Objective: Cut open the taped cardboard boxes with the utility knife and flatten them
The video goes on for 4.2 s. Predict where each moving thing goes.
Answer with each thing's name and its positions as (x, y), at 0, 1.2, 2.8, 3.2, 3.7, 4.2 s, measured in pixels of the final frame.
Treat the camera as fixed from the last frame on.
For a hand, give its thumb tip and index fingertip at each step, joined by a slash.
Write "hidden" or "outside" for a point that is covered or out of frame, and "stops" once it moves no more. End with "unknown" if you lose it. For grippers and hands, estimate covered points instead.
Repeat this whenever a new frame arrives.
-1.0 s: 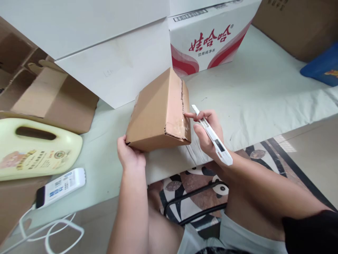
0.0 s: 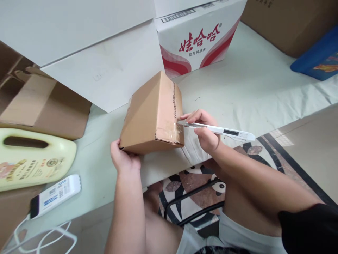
white utility knife: (218, 131) (209, 140) (208, 136) (207, 137) (205, 138) (208, 127)
right hand: (192, 129)/(190, 125) (180, 137)/(182, 135) (181, 133)/(180, 131) (180, 143)/(178, 143) (189, 139)/(184, 148) (187, 117)/(192, 112)

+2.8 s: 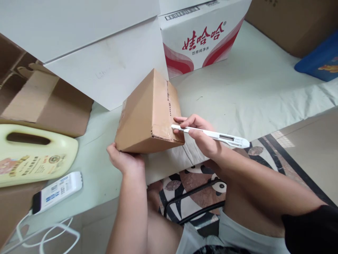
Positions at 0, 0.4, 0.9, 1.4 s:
white utility knife: (211, 135) (211, 136) (209, 137) (211, 126)
right hand: (184, 132)/(183, 130) (182, 142)/(181, 142) (193, 138)/(187, 147) (190, 115)/(195, 111)

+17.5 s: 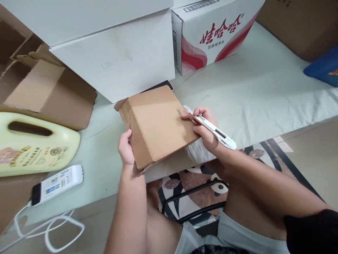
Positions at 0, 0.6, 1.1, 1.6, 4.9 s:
white utility knife: (211, 128) (210, 128) (211, 128) (205, 130) (206, 133)
right hand: (195, 133)/(195, 117) (191, 125)/(195, 117) (192, 126)/(195, 116) (189, 129)/(190, 119) (189, 132)/(190, 122)

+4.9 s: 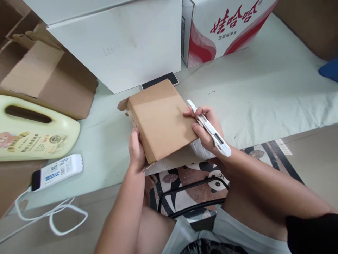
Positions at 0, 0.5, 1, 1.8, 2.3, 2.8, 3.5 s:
small brown cardboard box: (161, 121) (161, 120) (163, 120) (152, 113) (162, 116) (184, 123) (162, 115)
white utility knife: (210, 129) (210, 129) (218, 129) (228, 123) (247, 122) (252, 133) (242, 135)
right hand: (192, 128)/(195, 117) (192, 128)/(195, 116) (200, 122)/(204, 115) (214, 112)/(212, 108) (244, 112)/(223, 107) (233, 126)/(218, 124) (218, 132)/(208, 125)

